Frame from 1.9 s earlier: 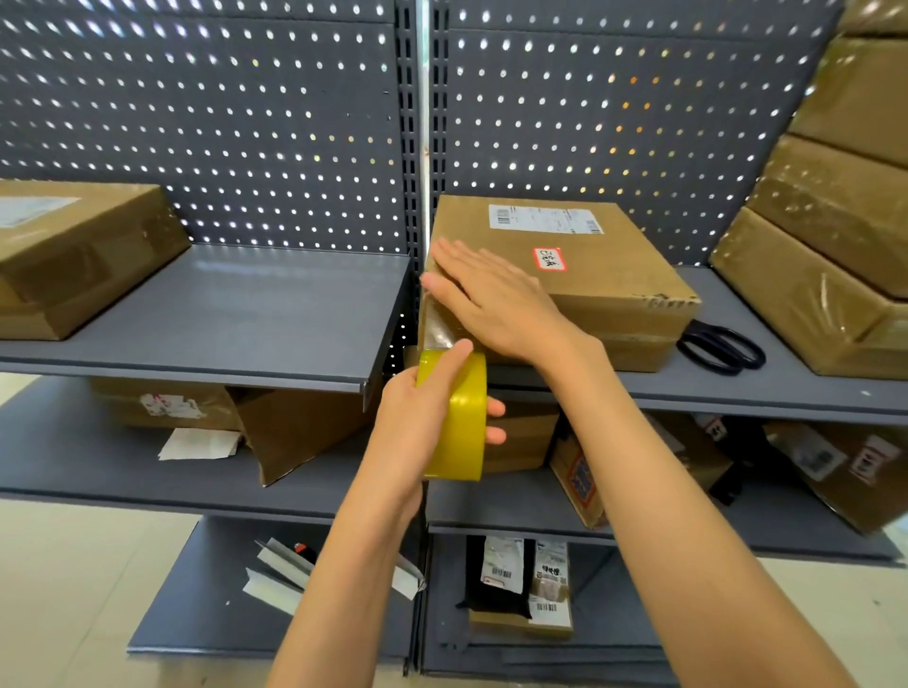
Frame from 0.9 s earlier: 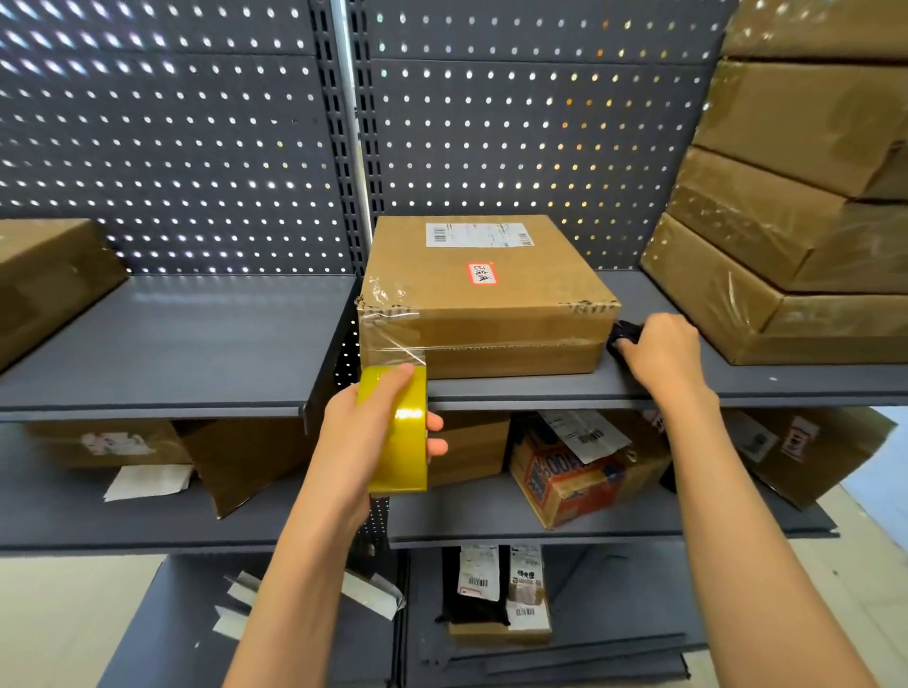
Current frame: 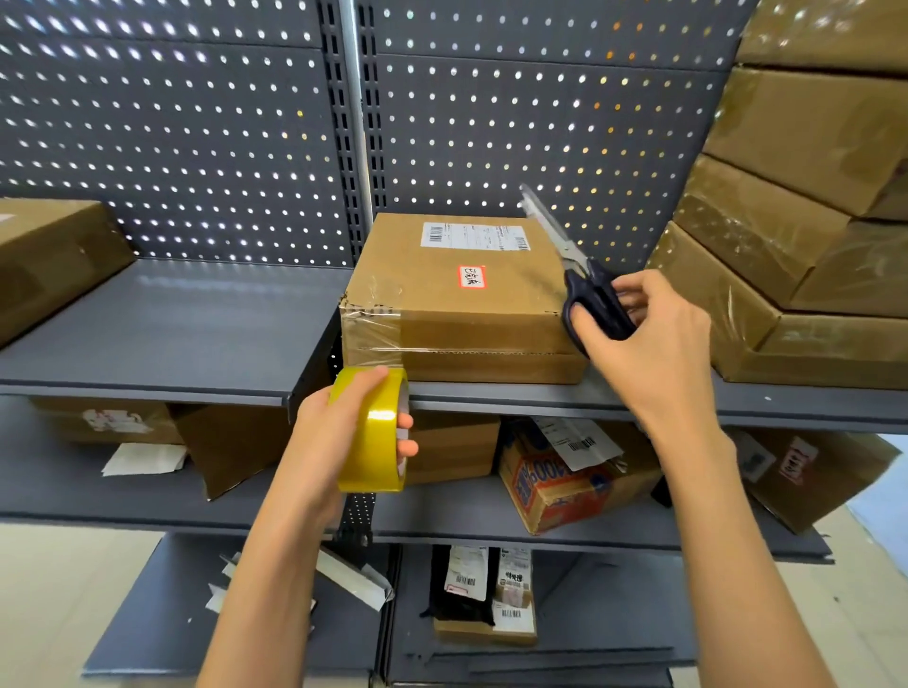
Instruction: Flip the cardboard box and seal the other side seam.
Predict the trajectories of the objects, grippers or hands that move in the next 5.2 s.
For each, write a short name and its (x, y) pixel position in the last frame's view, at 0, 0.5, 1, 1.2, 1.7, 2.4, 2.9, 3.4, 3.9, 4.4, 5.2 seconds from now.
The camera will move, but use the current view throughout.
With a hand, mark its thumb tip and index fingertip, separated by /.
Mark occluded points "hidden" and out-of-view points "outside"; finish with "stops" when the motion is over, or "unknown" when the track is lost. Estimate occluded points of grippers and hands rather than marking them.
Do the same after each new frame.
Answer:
yellow packing tape roll: (372, 430) (359, 439) (362, 443) (362, 444) (356, 459) (351, 460) (457, 452) (531, 410) (547, 398) (491, 393) (212, 303)
black-handled scissors: (583, 274) (491, 393) (426, 391) (436, 392) (433, 407) (455, 360) (618, 297) (627, 340) (663, 368) stops
left hand: (387, 363)/(401, 381) (379, 373)/(394, 394) (377, 381)/(388, 396) (378, 381)/(389, 397) (371, 396)/(382, 411) (370, 395)/(384, 407) (488, 394)/(488, 407) (563, 362)/(560, 375) (578, 356)/(576, 366) (531, 374)/(526, 347) (224, 277)/(210, 314)
right hand: (571, 301)/(604, 286) (472, 430)/(515, 398) (417, 422)/(460, 407) (428, 421)/(462, 408) (427, 440)/(458, 427) (446, 407)/(471, 391) (628, 324)/(636, 317) (636, 348)/(656, 352) (645, 293)/(631, 287) (517, 333)/(500, 319) (305, 233)/(287, 230)

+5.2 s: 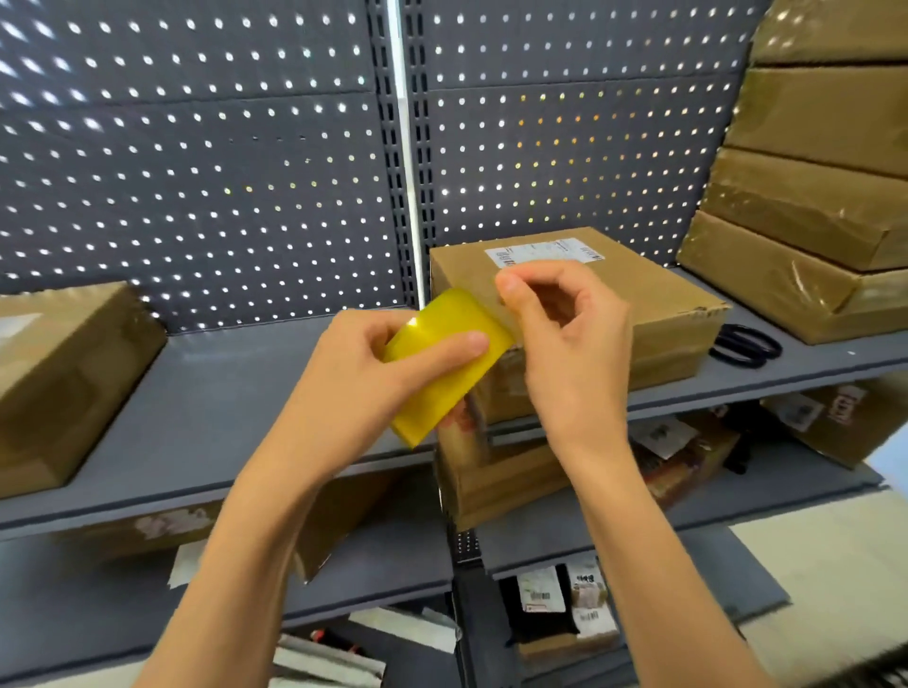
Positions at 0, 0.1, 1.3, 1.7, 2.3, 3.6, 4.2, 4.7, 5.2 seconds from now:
yellow packing tape roll: (443, 365) (437, 346) (395, 375) (397, 384) (396, 388) (405, 392) (410, 390) stops
black-handled scissors: (741, 345) (741, 345) (741, 345) (741, 345) (741, 345) (741, 345) (741, 345) (711, 333) (728, 296)
left hand: (492, 334)/(464, 376) (509, 318)/(445, 354) (466, 336)/(402, 334) (465, 350)/(400, 346) (463, 349)/(402, 350) (467, 343)/(411, 346) (486, 349)/(419, 346) (493, 348)/(424, 359) (492, 346)/(417, 360)
right hand: (504, 276)/(499, 276) (513, 263)/(508, 262) (550, 293)/(546, 298) (545, 308)/(579, 275) (499, 318)/(494, 298) (505, 314)/(498, 289) (745, 303)/(726, 294) (712, 338)/(725, 341) (738, 312)/(757, 309)

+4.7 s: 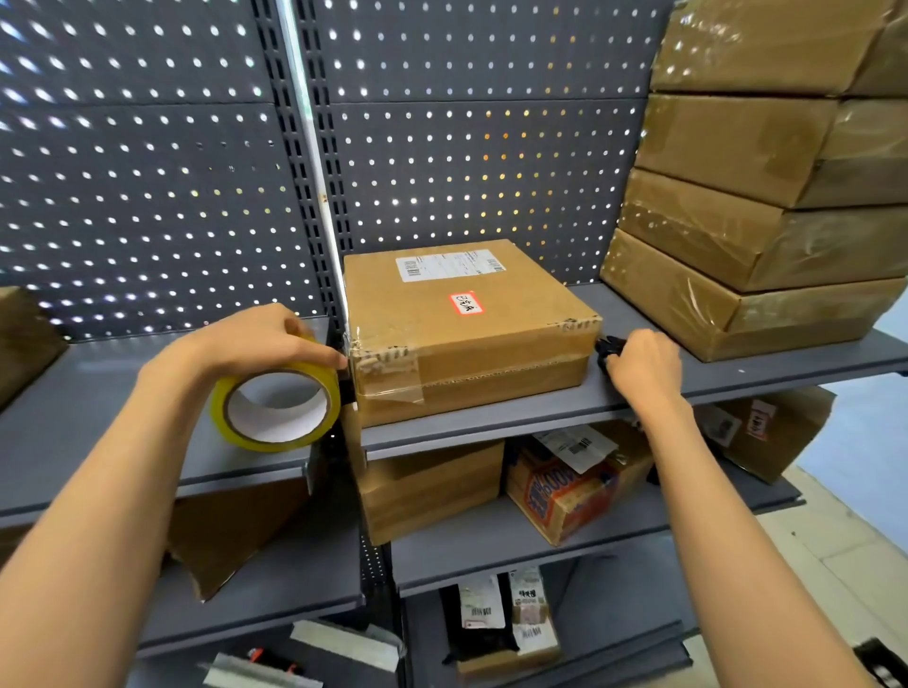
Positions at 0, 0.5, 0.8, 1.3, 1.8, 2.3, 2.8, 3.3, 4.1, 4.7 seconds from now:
yellow packing tape roll: (275, 401) (276, 403) (273, 403) (261, 408) (257, 408) (249, 406) (239, 403) (226, 402) (220, 405) (209, 405)
black-handled scissors: (610, 349) (620, 314) (623, 295) (467, 335) (350, 420) (309, 454) (312, 467) (287, 425) (290, 423) (276, 418)
left hand: (358, 362)/(299, 371) (354, 360)/(294, 373) (349, 361)/(291, 367) (350, 358)/(284, 364) (329, 342)/(297, 373) (329, 341)/(289, 368) (320, 342)/(279, 366) (302, 337)/(256, 365) (302, 334)/(250, 373) (283, 336)/(239, 357)
right hand: (613, 354)/(627, 357) (629, 329)/(650, 326) (624, 313)/(659, 303) (468, 358)/(504, 344) (346, 436)/(397, 427) (306, 463)/(356, 488) (312, 466)/(349, 504) (286, 405)/(307, 462) (295, 413)/(319, 461) (280, 411)/(310, 457)

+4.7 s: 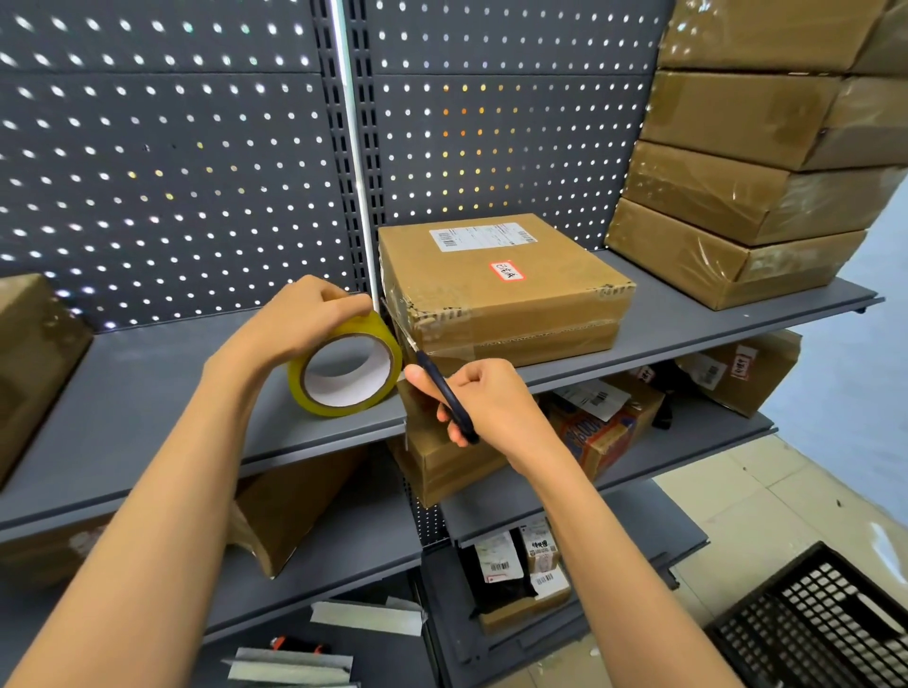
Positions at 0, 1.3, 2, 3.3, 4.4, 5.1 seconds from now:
yellow packing tape roll: (345, 365) (346, 348) (351, 341) stops
black-handled scissors: (427, 367) (557, 234) (642, 271) (643, 300) stops
left hand: (378, 302)/(339, 324) (371, 324)/(349, 328) (519, 258)/(502, 256) (406, 278)/(402, 268) (426, 324)/(396, 284) (445, 331)/(408, 305)
right hand: (401, 368)/(430, 409) (556, 251)/(566, 247) (647, 280)/(657, 279) (453, 270)/(431, 270) (440, 342)/(445, 298) (449, 339)/(438, 263)

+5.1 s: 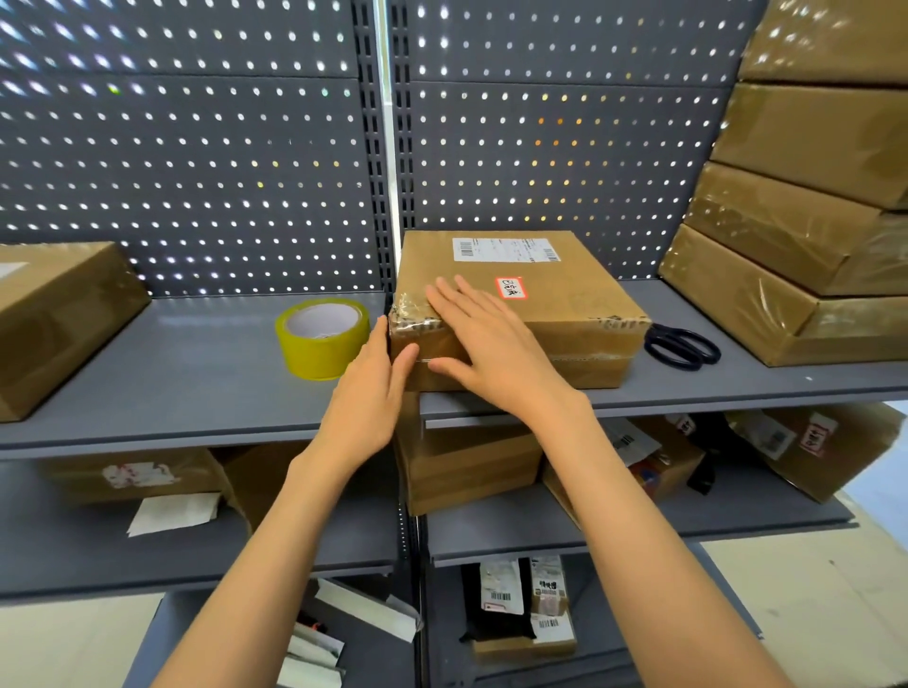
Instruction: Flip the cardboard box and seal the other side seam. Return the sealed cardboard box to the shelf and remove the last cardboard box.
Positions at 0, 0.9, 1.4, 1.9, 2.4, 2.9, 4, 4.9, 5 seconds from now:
cardboard box with small red-bordered sticker: (516, 308) (510, 311) (520, 239) (570, 92) outside outside outside outside outside
left hand: (418, 340)/(397, 310) (415, 307)/(396, 290) (401, 224)/(391, 210) outside/(458, 15) outside outside outside outside outside
right hand: (426, 350)/(426, 271) (615, 303)/(621, 312) (647, 209)/(654, 226) outside/(742, 25) outside outside outside outside outside

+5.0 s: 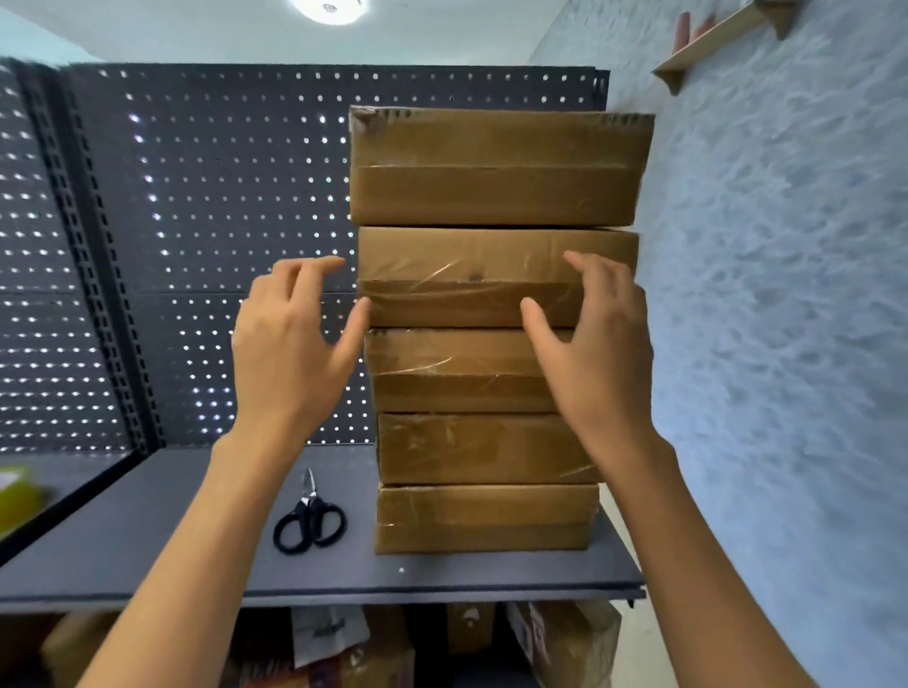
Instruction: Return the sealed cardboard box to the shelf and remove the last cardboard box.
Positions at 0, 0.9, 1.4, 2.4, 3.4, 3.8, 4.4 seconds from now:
left hand: (362, 294)/(333, 263) outside outside outside outside outside outside
right hand: (528, 295)/(565, 248) (194, 413)/(216, 383) outside outside outside outside outside

